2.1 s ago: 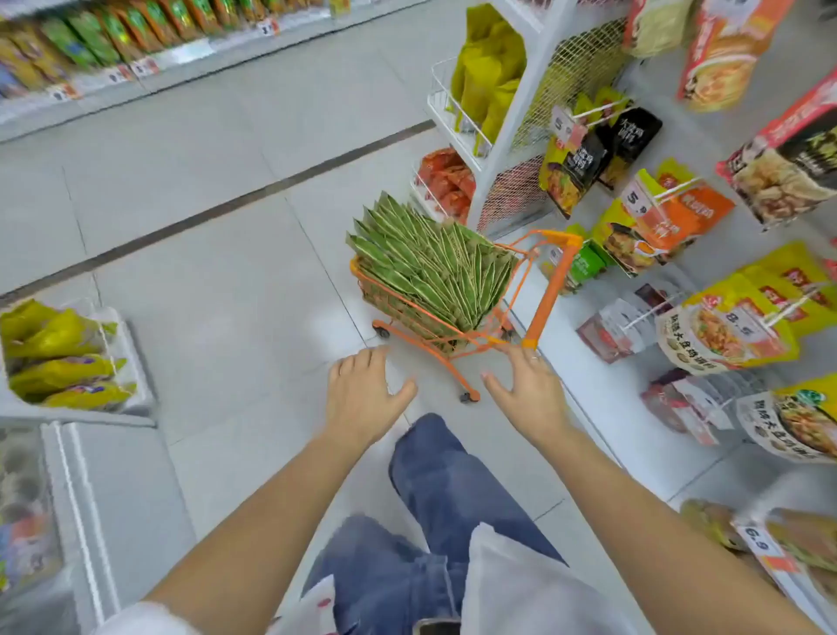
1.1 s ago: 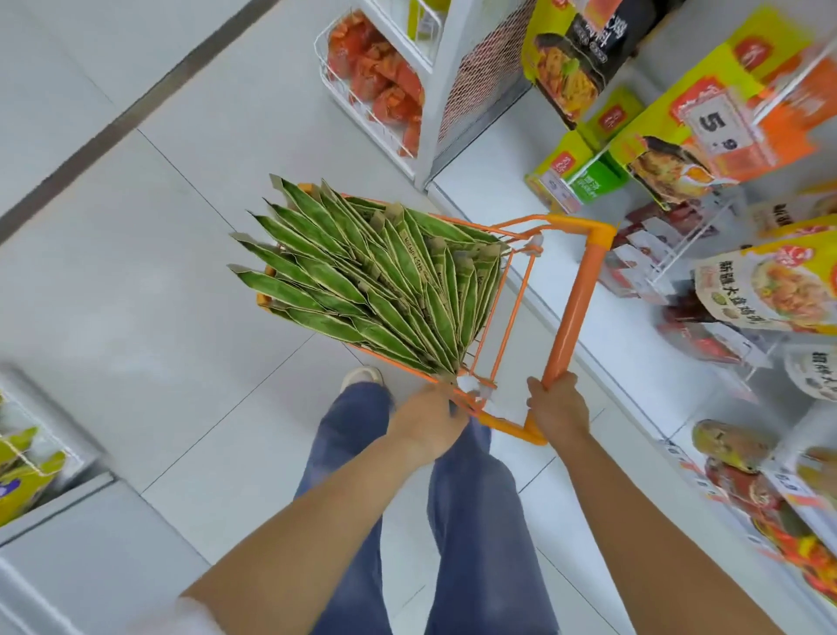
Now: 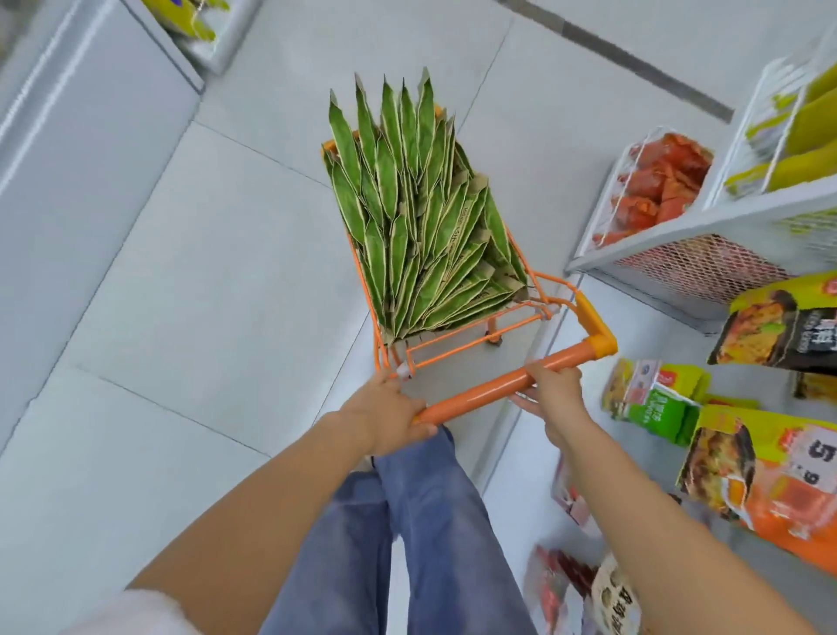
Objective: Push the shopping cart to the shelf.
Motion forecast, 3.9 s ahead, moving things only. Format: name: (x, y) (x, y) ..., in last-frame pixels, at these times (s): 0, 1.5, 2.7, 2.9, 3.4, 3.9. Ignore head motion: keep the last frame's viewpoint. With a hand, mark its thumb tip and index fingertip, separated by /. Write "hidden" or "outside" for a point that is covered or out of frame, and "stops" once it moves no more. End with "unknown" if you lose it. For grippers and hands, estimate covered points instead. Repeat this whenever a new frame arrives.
small orange shopping cart: (438, 255) (82, 424) outside outside outside outside
left hand: (434, 421)/(414, 415) (171, 510)/(187, 518) outside outside outside outside
right hand: (524, 366)/(537, 362) (168, 438)/(152, 417) outside outside outside outside

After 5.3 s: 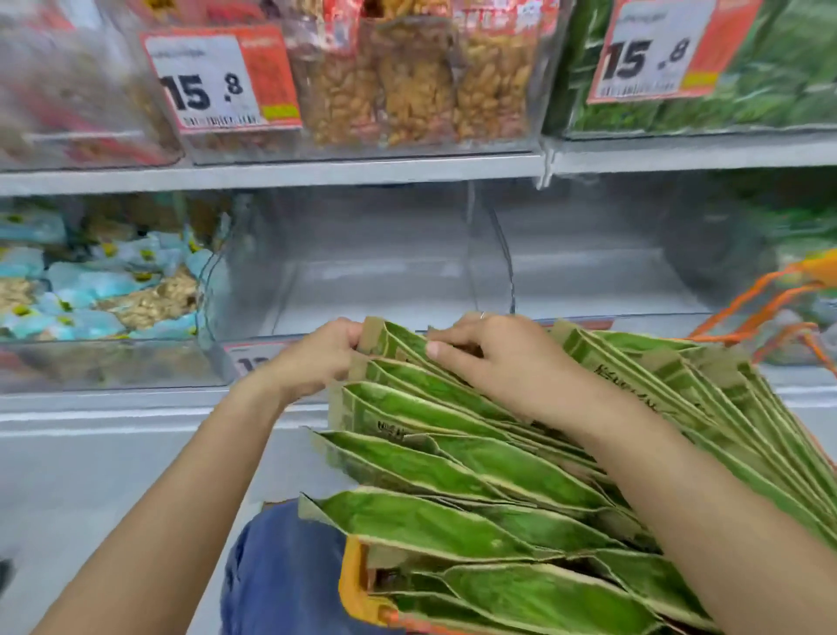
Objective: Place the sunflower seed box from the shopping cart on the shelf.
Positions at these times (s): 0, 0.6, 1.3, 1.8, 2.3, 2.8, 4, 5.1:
green sunflower seed packet: (412, 351) (532, 353) (431, 256) (456, 216) (453, 206) stops
green sunflower seed packet: hidden hidden hidden hidden (483, 368) (471, 362) (470, 273) (452, 227)
left hand: (399, 388)/(406, 373) (454, 298)/(455, 258) (409, 263)/(407, 251) (434, 216)/(427, 208) (427, 250)/(433, 246) (430, 333)/(435, 330) (451, 306)/(475, 252) (447, 232)/(419, 223)
right hand: (424, 347)/(418, 333) (502, 283)/(490, 255) (483, 288)/(495, 227) (492, 290)/(490, 219) (480, 277)/(484, 234) (458, 356)/(469, 354) (513, 243)/(485, 249) (485, 286)/(506, 273)

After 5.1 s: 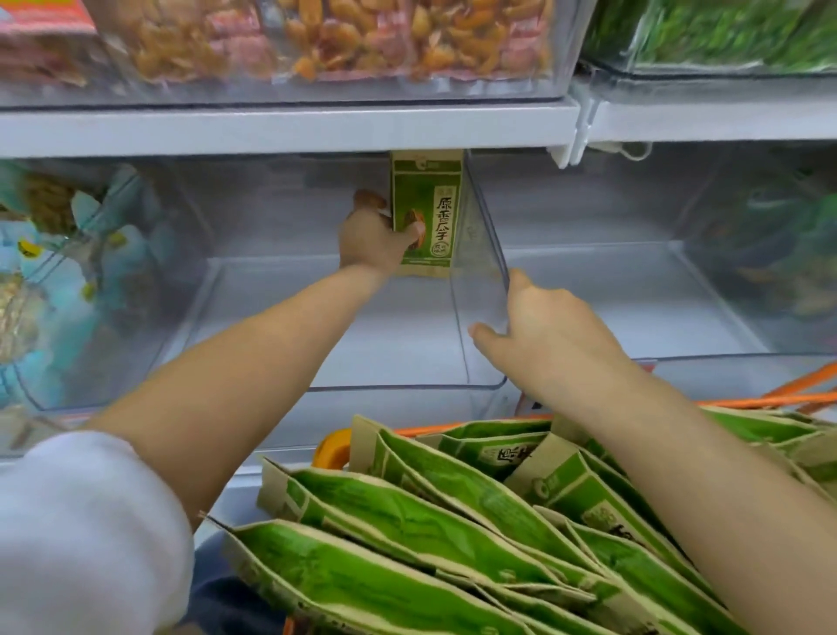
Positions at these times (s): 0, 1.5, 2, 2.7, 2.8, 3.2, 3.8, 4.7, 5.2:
green sunflower seed packet: (426, 215) (408, 243) stops
green sunflower seed packet: (458, 491) (391, 315) (414, 217) (438, 364) stops
green sunflower seed packet: (405, 521) (405, 521) (405, 521) (405, 521) (405, 521) (419, 477) (360, 280) (427, 336) (399, 304)
left hand: (419, 222)/(382, 207) (350, 291)/(374, 284) (401, 217)/(390, 201) (388, 247)/(365, 218) (362, 278)/(370, 257) (389, 294)/(422, 301) (355, 267)/(363, 276) (435, 341)/(424, 341) (419, 302)/(407, 298)
right hand: (471, 310)/(501, 289) (442, 295)/(438, 312) (460, 326)/(466, 243) (440, 301)/(429, 265) (373, 382)/(386, 377) (391, 405)/(447, 470) (486, 271)/(509, 236) (467, 341)/(479, 295) (469, 341)/(480, 289)

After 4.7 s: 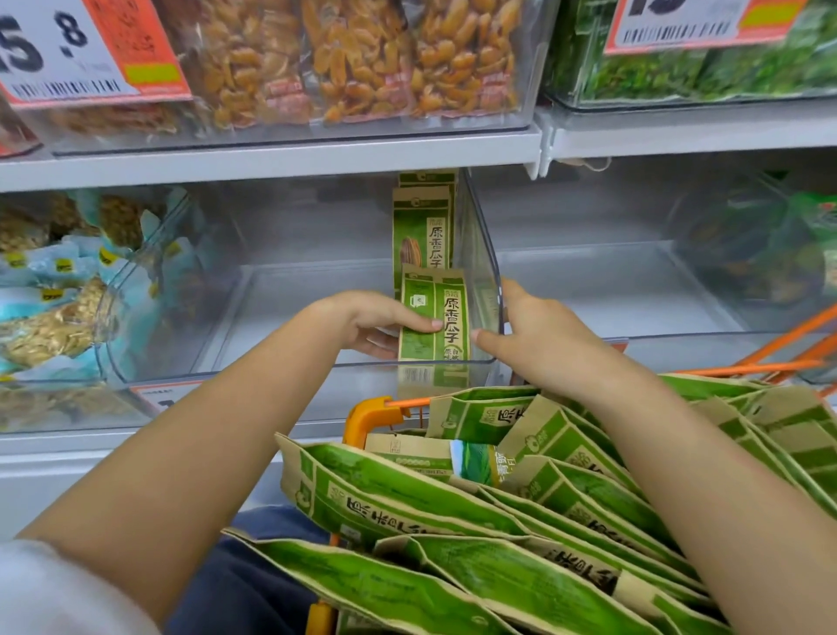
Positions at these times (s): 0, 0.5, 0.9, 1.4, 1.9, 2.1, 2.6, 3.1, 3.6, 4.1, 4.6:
green sunflower seed packet: (433, 325) (408, 296) (431, 313) (418, 312) (443, 320) (428, 292) (426, 315) (430, 233) (436, 236) (431, 238) (403, 369)
left hand: (440, 330)/(431, 330) (425, 295)/(416, 293) (474, 298)/(442, 305) (460, 305)/(405, 300) (455, 316)/(434, 329) (438, 291)/(425, 293) (437, 311)/(430, 311) (436, 246)/(409, 210) (441, 260)/(419, 207) (434, 281)/(415, 252) (391, 267)/(393, 242)
right hand: (466, 325)/(476, 288) (467, 325)/(477, 282) (466, 325)/(482, 275) (466, 326)/(483, 277) (467, 326)/(477, 281) (468, 325)/(483, 275) (467, 325)/(482, 274) (468, 325)/(484, 275) (469, 325)/(485, 276) (464, 323)/(482, 273) (416, 297)/(434, 297)

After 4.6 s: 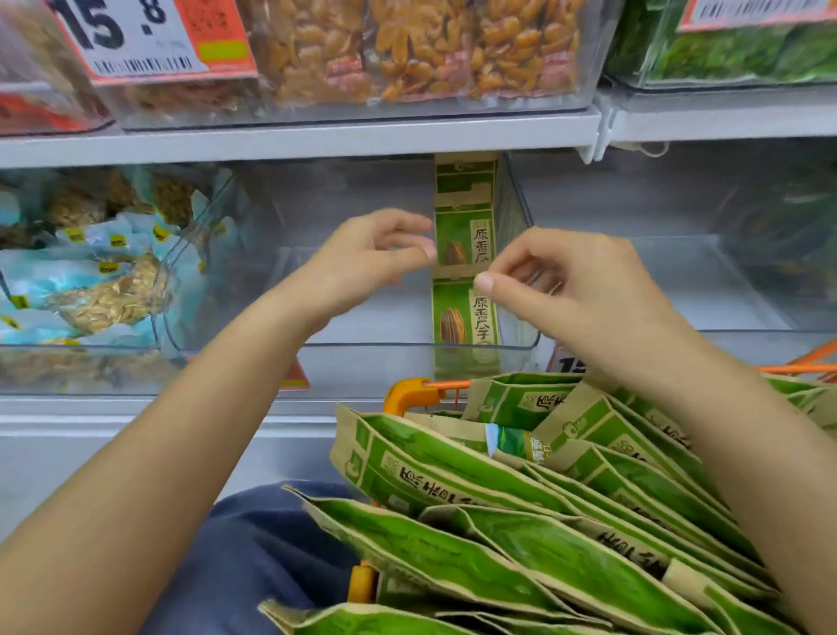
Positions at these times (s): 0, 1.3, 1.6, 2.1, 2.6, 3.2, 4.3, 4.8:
green sunflower seed packet: (464, 233) (464, 233) (464, 233) (464, 233) (464, 233) hidden (477, 179) (473, 175)
green sunflower seed packet: (466, 325) (466, 325) (466, 325) (466, 325) (466, 325) hidden (480, 192) (477, 188)
green sunflower seed packet: (451, 474) (412, 310) (423, 318) (431, 287) (460, 300) (468, 258) (477, 235) (473, 233)
left hand: (434, 250)/(435, 226) (434, 283)/(432, 228) (466, 319)/(411, 230) (407, 246)/(408, 251) (455, 292)/(447, 292) (474, 283)/(462, 267) (488, 262)/(463, 217) (465, 242)/(463, 214)
right hand: (466, 278)/(480, 280) (464, 284)/(445, 275) (429, 307)/(429, 292) (456, 266)/(435, 268) (510, 269)/(525, 225) (503, 282)/(515, 244) (497, 291)/(526, 244) (497, 292)/(528, 238)

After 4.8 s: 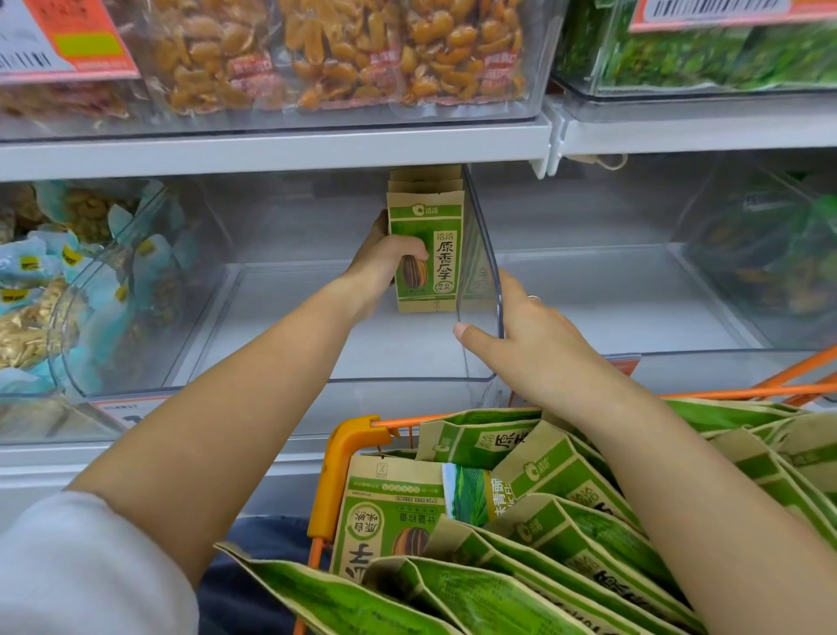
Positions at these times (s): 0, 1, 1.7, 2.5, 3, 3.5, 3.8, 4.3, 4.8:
green sunflower seed packet: (426, 251) (413, 218) (413, 218) (413, 218) (413, 218) (413, 218) (413, 218) hidden hidden
green sunflower seed packet: hidden hidden (353, 359) (431, 267) (424, 267) (411, 274) stops
green sunflower seed packet: (327, 596) (327, 596) (327, 596) (327, 596) (327, 596) (327, 596) outside (390, 348) (373, 299)
left hand: (423, 258)/(421, 227) (379, 290)/(386, 277) (375, 301)/(396, 311) (431, 263)/(386, 251) (403, 263)/(386, 258) (366, 248)/(364, 248) (322, 280)/(338, 279) (338, 282)/(394, 318) (389, 276)/(417, 304)
right hand: (453, 316)/(487, 255) (420, 549)/(477, 520) (480, 252)/(472, 249) (468, 307)/(494, 254) (468, 303)/(497, 249) (399, 356)/(401, 363) outside/(352, 561) (439, 258)/(427, 289) (362, 264)/(350, 274)

